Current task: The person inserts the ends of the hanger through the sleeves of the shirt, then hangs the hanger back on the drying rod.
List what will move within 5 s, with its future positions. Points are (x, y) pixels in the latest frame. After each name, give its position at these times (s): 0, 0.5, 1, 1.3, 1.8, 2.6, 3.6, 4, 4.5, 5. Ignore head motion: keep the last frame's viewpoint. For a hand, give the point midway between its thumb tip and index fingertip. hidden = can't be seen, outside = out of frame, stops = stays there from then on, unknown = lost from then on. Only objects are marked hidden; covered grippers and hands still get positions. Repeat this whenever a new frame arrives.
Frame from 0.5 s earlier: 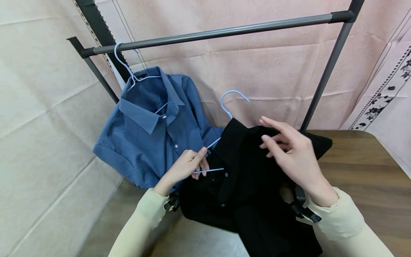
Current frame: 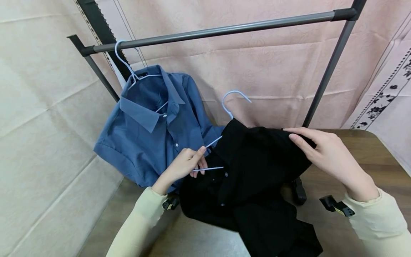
light blue wire hanger: (231, 117) (244, 117) (231, 111) (225, 109) (236, 114) (258, 124) (267, 128) (272, 127) (279, 122) (288, 117)
left hand: (205, 159) (212, 159) (209, 158) (206, 158) (208, 160) (213, 162) (201, 133) (219, 148) (223, 158) (212, 157)
right hand: (287, 133) (274, 123) (255, 117) (283, 115) (289, 126) (261, 137) (271, 144) (275, 142) (280, 136) (287, 131)

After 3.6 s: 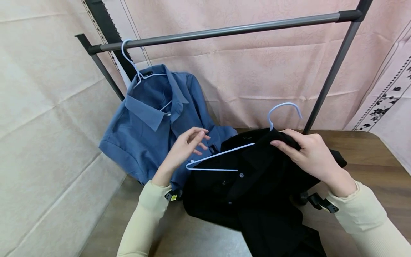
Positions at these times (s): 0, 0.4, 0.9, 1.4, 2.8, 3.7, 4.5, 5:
light blue wire hanger: (271, 128) (276, 126) (283, 122) (292, 117) (291, 113) (277, 128) (269, 137) (253, 136)
left hand: (205, 132) (222, 148) (225, 158) (215, 156) (198, 142) (238, 148) (237, 151) (226, 149)
right hand: (275, 143) (278, 141) (284, 136) (290, 131) (291, 130) (280, 140) (276, 147) (289, 139)

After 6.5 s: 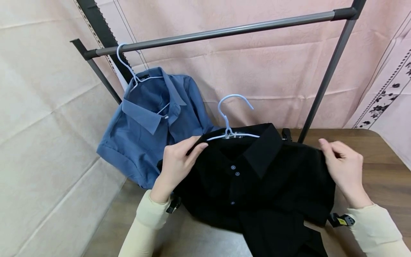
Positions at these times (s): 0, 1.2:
light blue wire hanger: (229, 130) (249, 125)
left hand: (204, 144) (198, 155)
right hand: (321, 148) (310, 146)

